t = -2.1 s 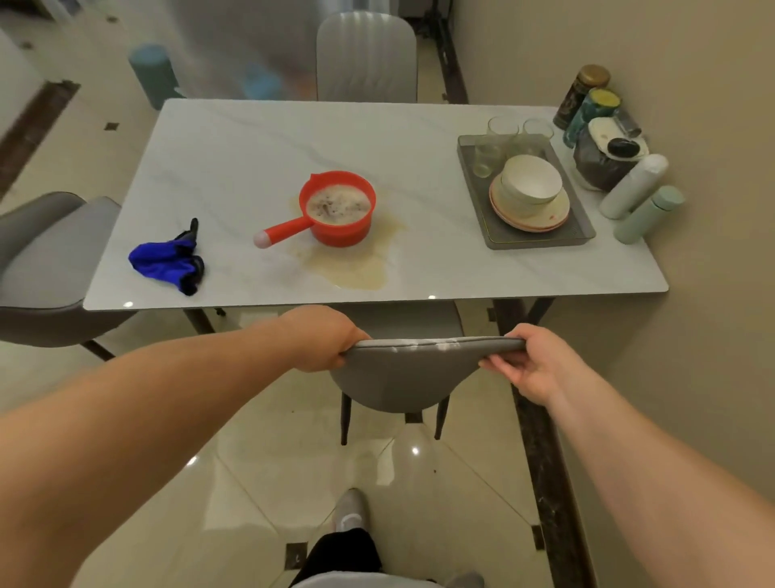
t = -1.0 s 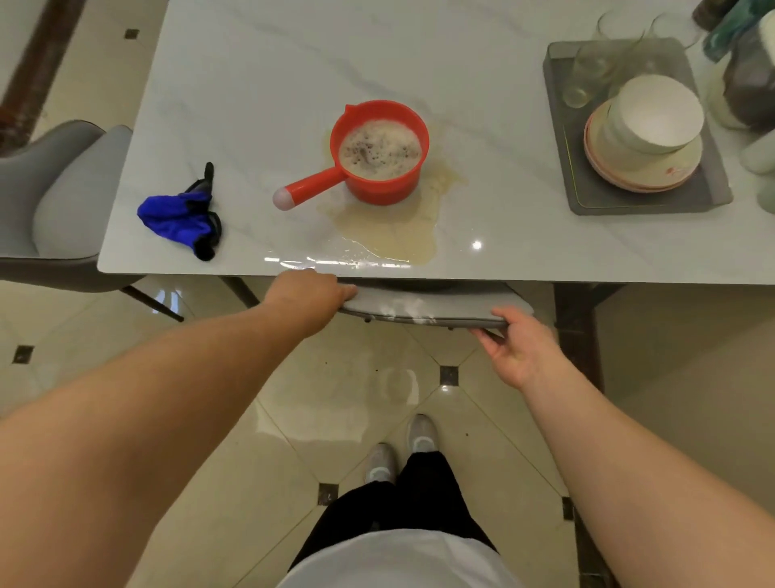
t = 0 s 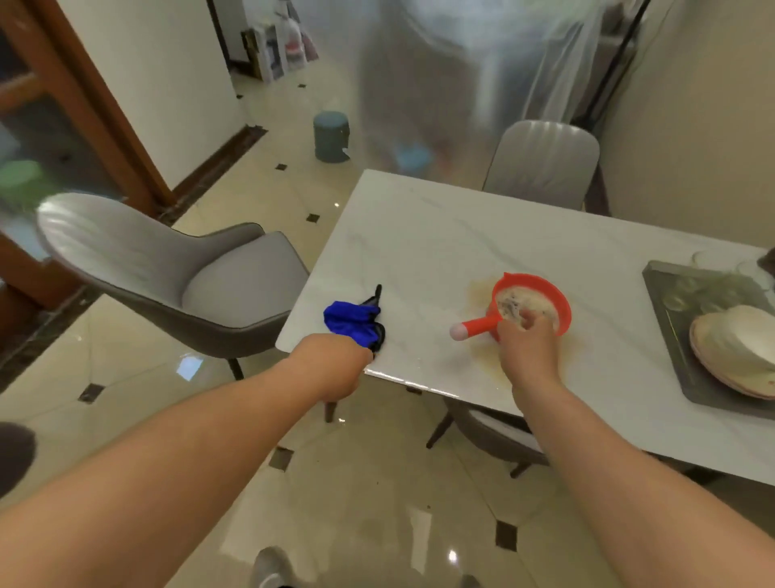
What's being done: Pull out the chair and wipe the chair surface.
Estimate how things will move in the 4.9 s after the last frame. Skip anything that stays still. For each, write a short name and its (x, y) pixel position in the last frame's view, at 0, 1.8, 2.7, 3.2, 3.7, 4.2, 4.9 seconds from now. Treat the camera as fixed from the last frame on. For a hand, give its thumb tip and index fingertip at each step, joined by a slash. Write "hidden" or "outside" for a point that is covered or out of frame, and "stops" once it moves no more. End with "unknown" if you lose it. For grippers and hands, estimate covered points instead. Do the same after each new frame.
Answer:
gray chair with armrests: (194, 281) (162, 257) (216, 229) (255, 215) (282, 215) (286, 196) hidden
left hand: (349, 370)/(352, 371) (86, 202)/(81, 206) (192, 172)/(204, 173) (258, 151)/(273, 159) (305, 171)/(319, 175) (333, 133)/(348, 144) (453, 48)/(461, 56)
right hand: (503, 322)/(517, 310) (110, 259)/(123, 271) (148, 254)/(158, 265) (199, 232)/(209, 240) (255, 242)/(257, 249) (311, 191)/(305, 210) (456, 81)/(456, 93)

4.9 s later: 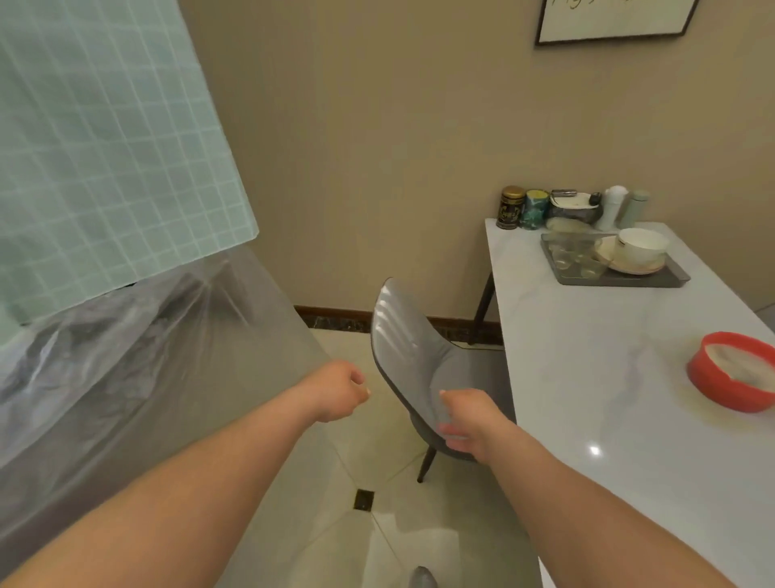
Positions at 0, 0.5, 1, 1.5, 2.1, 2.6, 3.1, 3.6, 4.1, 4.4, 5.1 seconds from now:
gray armless chair: (434, 370) (434, 370) (424, 340) (434, 335) (442, 341) (444, 345) (446, 342) (460, 347) (458, 341) (468, 326) (468, 326)
left hand: (368, 390)/(363, 381) (363, 268)/(361, 272) (395, 272)/(395, 279) (415, 270)/(416, 274) (416, 279)/(420, 283) (414, 287)/(420, 292) (421, 288)/(430, 290) (435, 294)/(444, 294) (448, 285)/(444, 290) (481, 264)/(473, 268) (555, 345)/(543, 341)
right hand: (441, 394)/(444, 399) (417, 319)/(413, 328) (389, 357)/(397, 376) (406, 362)/(407, 362) (429, 376)/(435, 374) (436, 391)/(439, 386) (436, 391)/(438, 388) (457, 391)/(460, 402) (462, 394)/(460, 405) (494, 354)/(485, 366) (584, 451)/(588, 460)

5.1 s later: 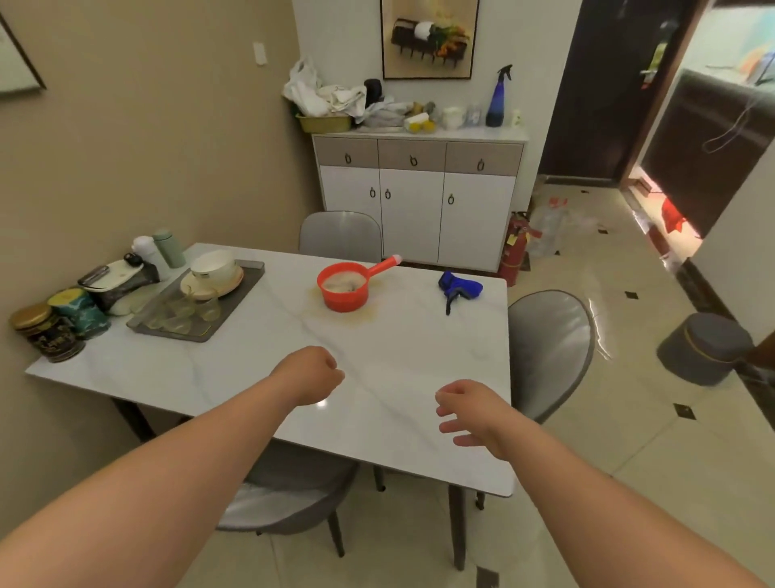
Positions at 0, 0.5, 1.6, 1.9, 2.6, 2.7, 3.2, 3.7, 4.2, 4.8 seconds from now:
blue cloth with black trim: (459, 287) (459, 287) (472, 276) (509, 218) (587, 186) (584, 182) (597, 184) (597, 183) (564, 209) (534, 192)
left hand: (339, 370)/(330, 379) (499, 342)/(479, 327) (474, 268)/(472, 268) (508, 192)/(508, 193) (586, 148)/(574, 138) (589, 159)/(584, 140) (594, 130)/(588, 147) (593, 134)/(592, 134) (549, 164)/(544, 167) (560, 175)/(555, 184)
right hand: (439, 395)/(439, 397) (583, 311)/(575, 314) (551, 246)/(544, 246) (539, 206)/(529, 205) (600, 151)/(596, 161) (595, 150)/(592, 160) (602, 142)/(603, 138) (621, 170)/(608, 173) (587, 190)/(583, 202) (535, 174)/(526, 190)

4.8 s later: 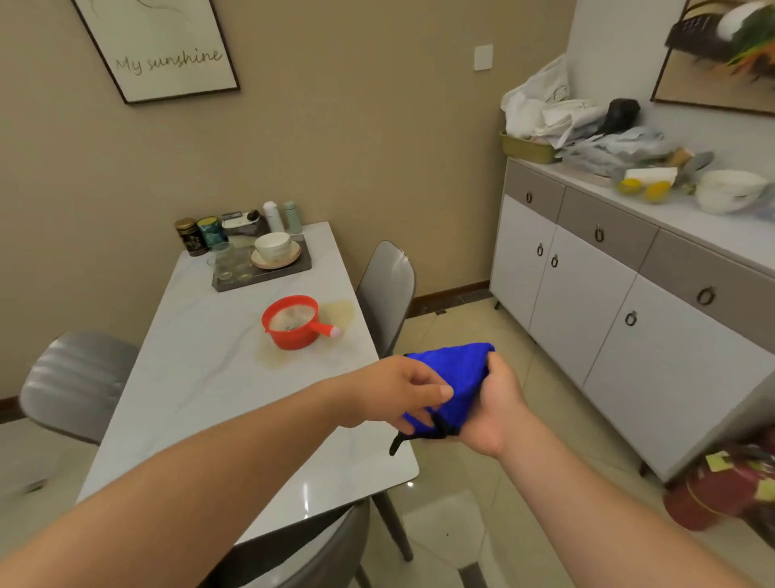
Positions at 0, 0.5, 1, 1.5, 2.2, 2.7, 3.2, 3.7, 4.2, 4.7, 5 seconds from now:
blue cloth with black trim: (451, 382) (454, 331) (394, 288) (366, 288) (349, 309) (345, 352) (314, 293) (286, 345) (249, 354) (270, 333) (216, 327)
red plastic ladle pot: (292, 321) (292, 321) (292, 321) (294, 324) (278, 317) (256, 303) (230, 313) (200, 325) (190, 337) (175, 349) (165, 363)
left hand: (449, 388)/(447, 398) (379, 342)/(375, 352) (334, 313)/(334, 324) (325, 324)/(325, 328) (314, 314)/(316, 324) (299, 298)/(302, 301) (271, 306)/(275, 311) (244, 318)/(248, 327) (232, 335)/(237, 339) (216, 344)/(220, 351) (207, 361)/(212, 369)
right hand: (475, 355)/(426, 366) (467, 299)/(447, 314) (393, 272)/(390, 283) (362, 273)/(361, 280) (355, 324)/(341, 313) (367, 360)/(341, 365) (311, 308)/(303, 303) (298, 354)/(279, 358) (256, 367)/(239, 368) (281, 341)/(263, 344) (209, 341)/(202, 333)

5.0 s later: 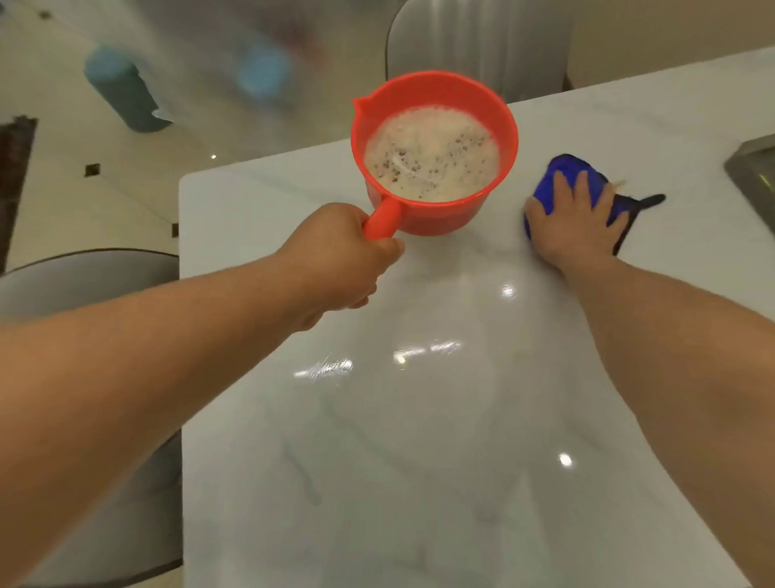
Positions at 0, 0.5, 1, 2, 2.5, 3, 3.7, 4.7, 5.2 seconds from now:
blue cloth with black trim: (576, 200) (319, 434) (512, 459) outside hidden hidden hidden hidden hidden
red plastic ladle pot: (434, 152) (362, 165) (442, 414) outside hidden hidden hidden hidden hidden
left hand: (393, 239)/(382, 254) (333, 259)/(321, 274) (376, 491)/(359, 495) outside unknown
right hand: (532, 202)/(560, 179) (311, 500)/(290, 447) (455, 483)/(483, 423) outside unknown

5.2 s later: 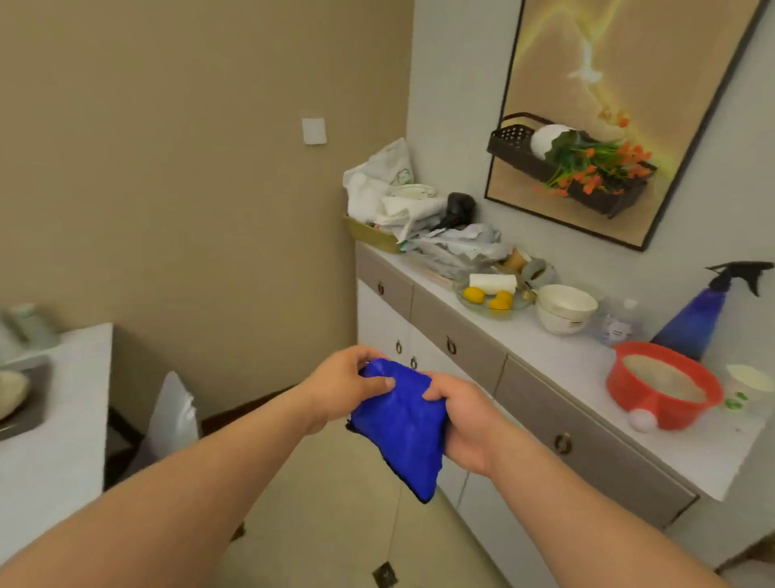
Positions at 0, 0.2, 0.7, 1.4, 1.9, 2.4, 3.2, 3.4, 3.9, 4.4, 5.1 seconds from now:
gray armless chair: (163, 430) (163, 430) (163, 430) (163, 430) (163, 430) (163, 430) (163, 430) (163, 430) (163, 430) (146, 431) (154, 425)
blue cloth with black trim: (402, 422) (270, 451) (154, 492) (161, 452) (154, 444) (148, 443) (148, 524) (162, 425) (169, 407) (184, 421) (189, 406)
left hand: (392, 383)/(390, 367) (264, 410)/(255, 400) (130, 427)/(159, 441) (160, 482)/(155, 472) (152, 511)/(157, 510) (138, 549)/(144, 540) (90, 560)/(101, 551) (95, 539)/(106, 534) (132, 459)/(140, 459) (188, 434)/(179, 441) (189, 442)/(181, 439)
right hand: (424, 401)/(398, 389) (304, 431)/(292, 438) (128, 472)/(126, 465) (167, 436)/(148, 445) (160, 437)/(162, 437) (148, 437)/(152, 434) (152, 510)/(148, 527) (163, 414)/(152, 423) (189, 403)/(163, 405) (207, 423)/(180, 420) (197, 418)/(188, 400)

